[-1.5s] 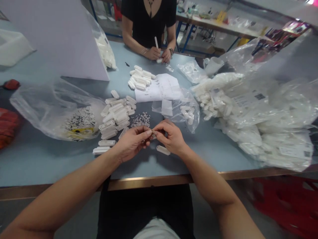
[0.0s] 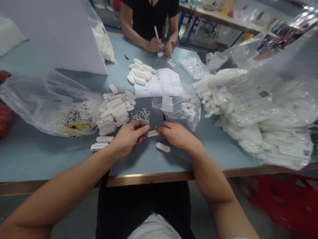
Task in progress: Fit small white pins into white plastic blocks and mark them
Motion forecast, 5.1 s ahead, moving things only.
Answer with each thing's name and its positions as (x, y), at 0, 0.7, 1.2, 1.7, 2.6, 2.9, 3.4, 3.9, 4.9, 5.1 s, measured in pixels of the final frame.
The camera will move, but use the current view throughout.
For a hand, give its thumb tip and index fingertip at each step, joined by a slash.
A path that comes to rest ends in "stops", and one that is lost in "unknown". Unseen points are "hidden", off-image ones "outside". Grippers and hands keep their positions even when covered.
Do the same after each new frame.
left hand: (152, 126)/(148, 130) (147, 126)/(147, 124) (151, 128)/(149, 126) (152, 129)/(149, 126) (150, 127)/(150, 126) (151, 128)/(149, 127) (151, 128)/(150, 127) (146, 132)/(148, 124) (150, 129)/(151, 125) (151, 126)/(150, 129)
right hand: (162, 132)/(158, 133) (163, 127)/(158, 125) (158, 129)/(152, 128) (156, 129)/(152, 130) (164, 129)/(162, 131) (162, 131)/(162, 134) (163, 132)/(163, 135) (164, 131)/(159, 130) (153, 131)/(151, 132) (154, 131)/(151, 131)

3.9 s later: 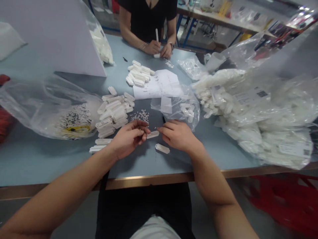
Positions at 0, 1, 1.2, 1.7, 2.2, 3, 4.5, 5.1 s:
left hand: (145, 134)/(146, 126) (149, 131)/(150, 127) (150, 128)/(149, 131) (152, 132)/(149, 134) (152, 131)/(149, 133) (150, 129)/(147, 131) stops
right hand: (163, 133)/(158, 131) (152, 132)/(150, 133) (153, 133)/(150, 133) (154, 132)/(151, 132) (155, 132)/(151, 132) (160, 130)/(157, 131) (161, 135)/(161, 138) (161, 135)/(161, 138)

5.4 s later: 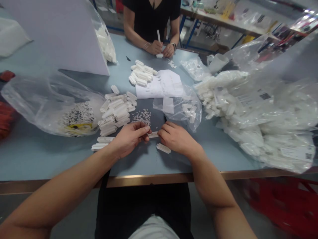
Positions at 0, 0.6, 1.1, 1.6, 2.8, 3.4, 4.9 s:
left hand: (151, 128)/(149, 131) (152, 128)/(148, 131) (152, 128)/(149, 131) (146, 131)/(148, 127) (155, 131)/(151, 135) stops
right hand: (163, 135)/(162, 137) (162, 134)/(162, 137) (161, 139)/(162, 139) (164, 130)/(159, 127) (157, 132)/(155, 135) stops

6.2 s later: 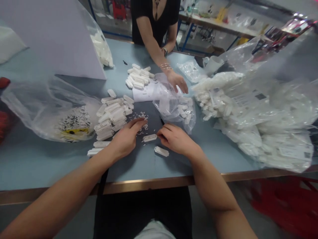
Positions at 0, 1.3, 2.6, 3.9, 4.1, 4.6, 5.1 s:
white plastic block: (150, 138) (150, 138) (146, 127) (150, 140) stops
black pen-like tool: (162, 122) (162, 122) (167, 117) (162, 124) (160, 127) (156, 128) (153, 131)
left hand: (132, 134)/(146, 122) (145, 138)/(150, 133) (142, 132)/(141, 127) (147, 144)/(145, 138) (148, 144)/(145, 138) (148, 143)/(145, 141) (148, 143)/(145, 141)
right hand: (162, 136)/(159, 137) (160, 139)/(157, 141) (170, 121)/(168, 112) (163, 123)/(159, 123) (156, 130)/(157, 130) (153, 133)/(155, 132) (152, 135)/(152, 135)

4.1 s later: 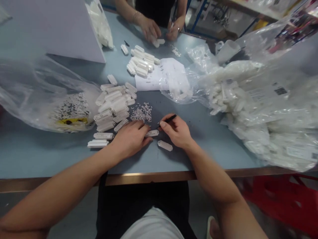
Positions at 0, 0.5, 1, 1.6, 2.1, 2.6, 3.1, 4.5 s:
black pen-like tool: (167, 121) (163, 123) (160, 126) (164, 122) (162, 125) (159, 128) (163, 124) (165, 123)
right hand: (161, 123)/(161, 123) (157, 126)/(158, 125) (155, 128)/(155, 128) (158, 124)/(159, 125) (157, 127)/(157, 127) (153, 130)/(154, 131) (157, 126)/(157, 127) (158, 126)/(159, 126)

